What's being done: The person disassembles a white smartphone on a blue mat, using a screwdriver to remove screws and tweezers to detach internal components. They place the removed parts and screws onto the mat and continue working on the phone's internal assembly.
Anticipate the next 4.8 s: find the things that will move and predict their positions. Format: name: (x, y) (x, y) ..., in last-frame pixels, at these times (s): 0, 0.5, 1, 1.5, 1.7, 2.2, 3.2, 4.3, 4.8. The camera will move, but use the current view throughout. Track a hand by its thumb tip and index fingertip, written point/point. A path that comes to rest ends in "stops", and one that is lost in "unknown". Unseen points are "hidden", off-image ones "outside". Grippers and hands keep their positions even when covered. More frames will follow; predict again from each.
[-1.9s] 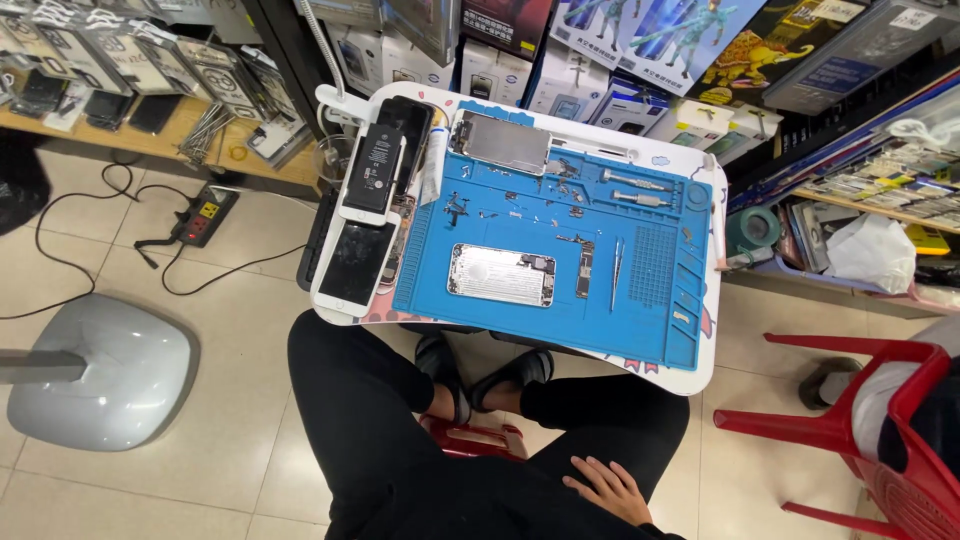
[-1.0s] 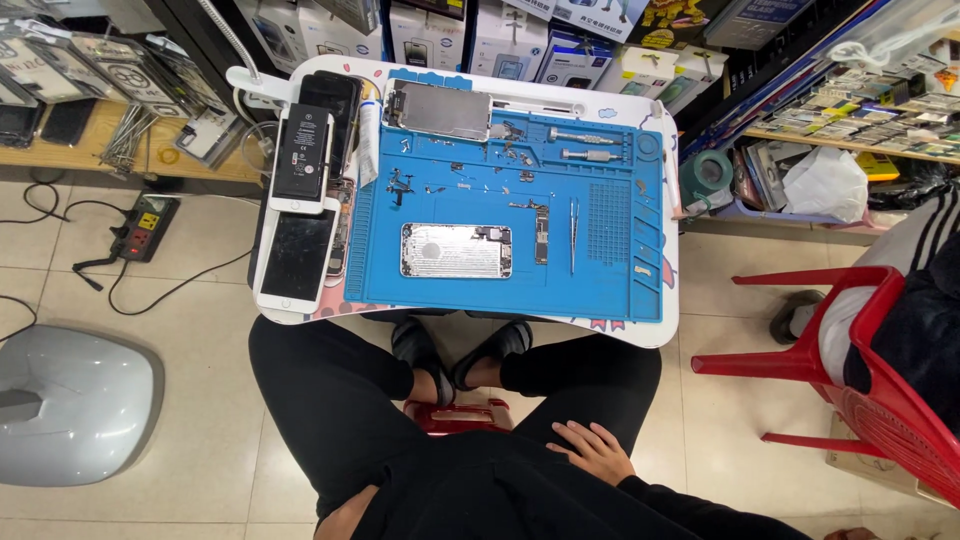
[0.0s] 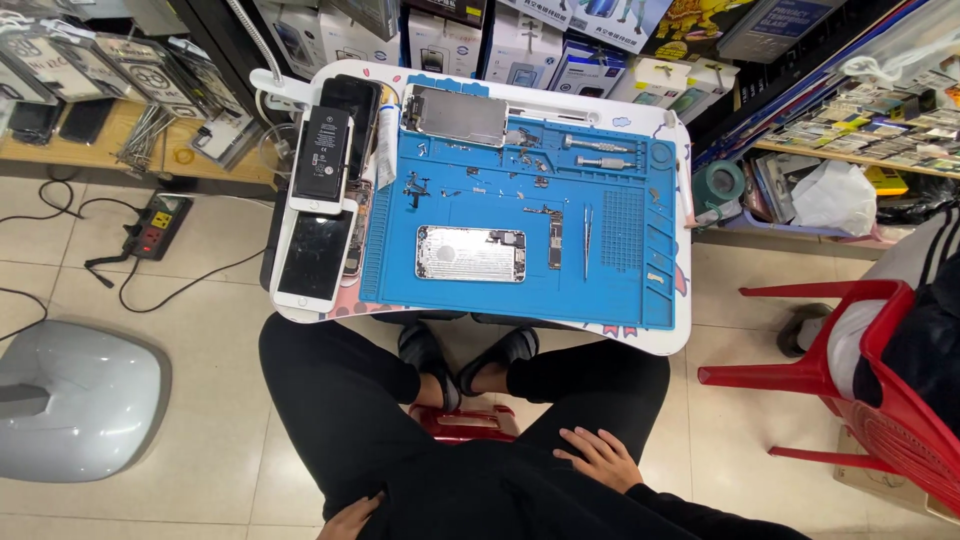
left hand: (379, 521)/(385, 492) (391, 508)/(401, 506) (380, 513)/(387, 511) (423, 488)/(422, 471) (379, 514)/(386, 495) (390, 523)/(390, 493) (362, 512)/(367, 516) (401, 511)/(403, 522) (342, 492)/(368, 495)
right hand: (573, 454)/(554, 445) (574, 458)/(551, 446) (571, 461)/(551, 446) (560, 457)/(560, 442) (571, 460)/(551, 445) (566, 454)/(549, 443) (570, 453)/(547, 443) (550, 447)/(544, 435) (531, 455)/(524, 432)

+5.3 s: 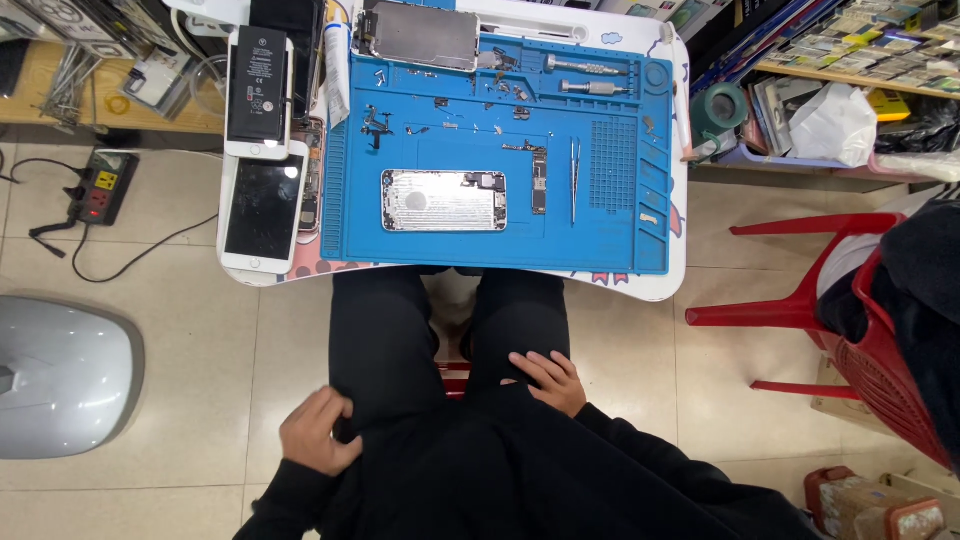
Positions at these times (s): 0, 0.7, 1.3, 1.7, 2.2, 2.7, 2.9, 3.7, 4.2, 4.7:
left hand: (366, 430)/(350, 424) (302, 356)/(295, 371) (257, 326)/(264, 332) (243, 296)/(240, 291) (190, 267)/(208, 270) (291, 227)/(253, 246) (225, 223)/(238, 229) (167, 202)/(181, 198) (114, 218)/(119, 236) (106, 188)/(107, 211)
right hand: (521, 401)/(514, 381) (606, 331)/(587, 355) (652, 340)/(651, 352) (723, 313)/(714, 310) (756, 278)/(746, 267) (785, 271)/(776, 253) (800, 261)/(789, 242) (766, 238)/(770, 220) (797, 223)/(792, 216) (737, 97)/(739, 100)

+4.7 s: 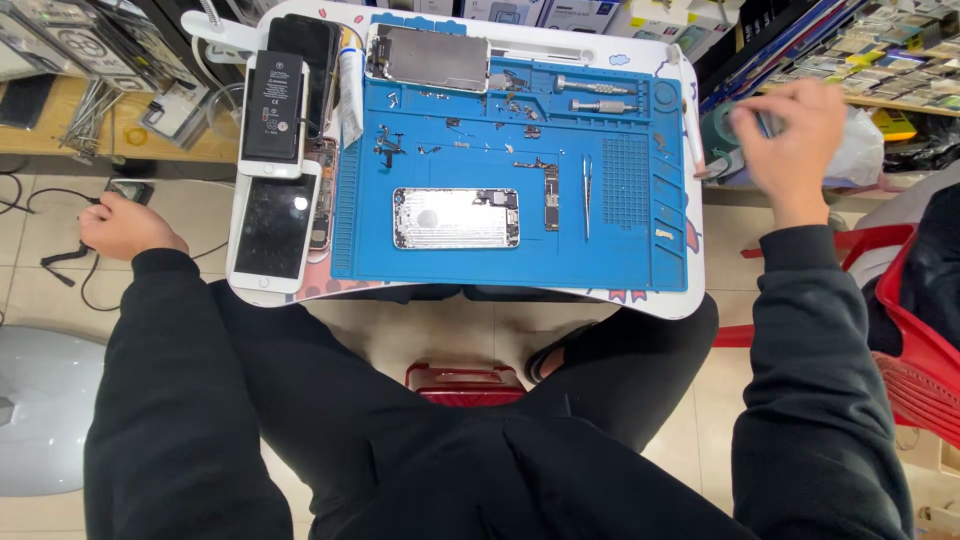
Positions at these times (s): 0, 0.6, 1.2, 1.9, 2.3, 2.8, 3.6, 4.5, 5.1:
left hand: (110, 207)/(109, 229) (22, 195)/(44, 246) (447, 147)/(402, 182) (490, 183)/(442, 208) (515, 180)/(474, 209) (533, 165)/(493, 191) (519, 175)/(473, 197) (478, 168)/(437, 198) (480, 168)/(440, 197)
right hand: (746, 106)/(748, 109) (679, 141)/(681, 138) (677, 149)/(679, 151) (672, 144)/(678, 164) (671, 154)/(683, 157) (670, 159)/(682, 159) (677, 150)/(679, 156) (681, 138)/(686, 144) (679, 150)/(681, 146)

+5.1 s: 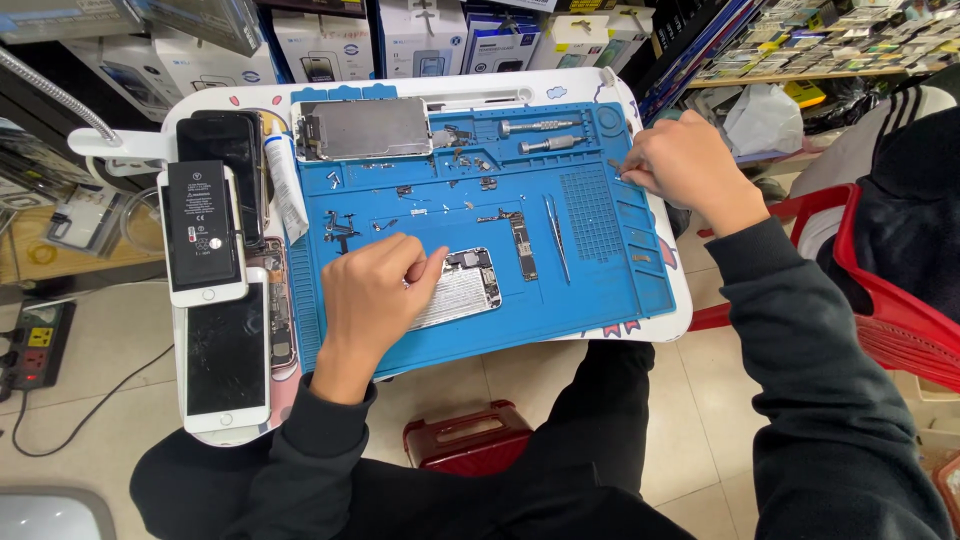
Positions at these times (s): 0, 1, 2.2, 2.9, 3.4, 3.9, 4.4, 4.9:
left hand: (442, 248)/(406, 290) (461, 269)/(447, 271) (459, 268)/(462, 278) (461, 267)/(465, 282) (463, 268)/(465, 282) (461, 269)/(463, 281) (457, 274)/(457, 282) (450, 277)/(447, 268)
right hand: (632, 174)/(633, 170) (530, 257)/(529, 257) (482, 269)/(474, 267) (482, 270)/(477, 269) (482, 269)/(478, 269) (478, 270)/(474, 269) (473, 270)/(469, 273) (476, 271)/(476, 277)

